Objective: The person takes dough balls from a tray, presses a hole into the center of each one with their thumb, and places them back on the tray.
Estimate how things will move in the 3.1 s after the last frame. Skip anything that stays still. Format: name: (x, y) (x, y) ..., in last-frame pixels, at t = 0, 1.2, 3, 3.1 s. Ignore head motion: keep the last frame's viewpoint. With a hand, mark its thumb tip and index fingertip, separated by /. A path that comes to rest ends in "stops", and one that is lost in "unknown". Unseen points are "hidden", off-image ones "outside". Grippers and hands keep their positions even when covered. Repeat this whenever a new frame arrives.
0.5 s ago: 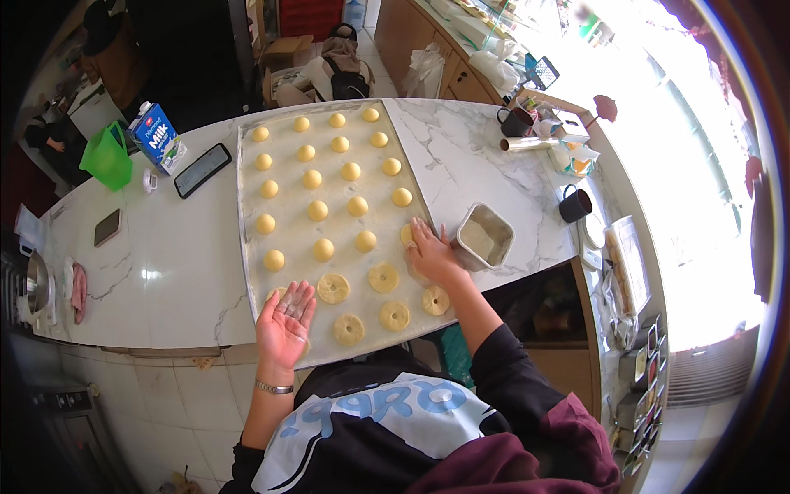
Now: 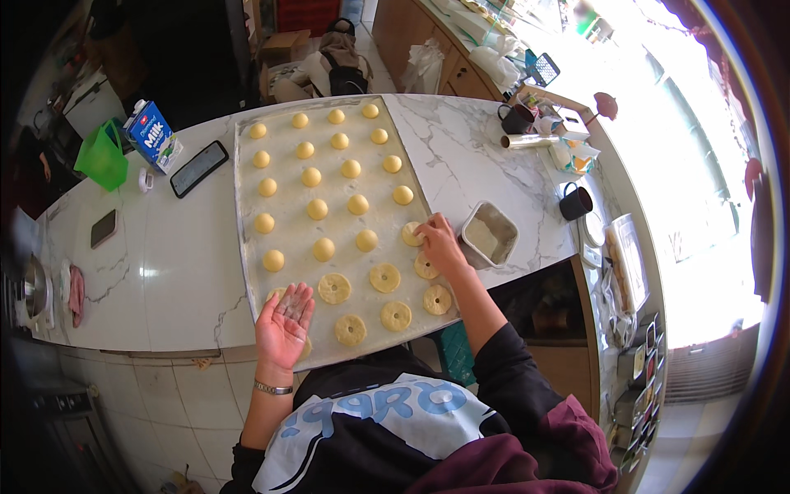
pale yellow dough piece: (412, 233) (345, 254) (366, 286) (370, 288)
left hand: (274, 295)/(292, 287) (336, 259)/(342, 256) (357, 277)/(358, 272) (359, 278)/(360, 273)
right hand: (425, 239)/(417, 235) (354, 281)/(352, 261) (380, 280)/(369, 265) (381, 280)/(370, 266)

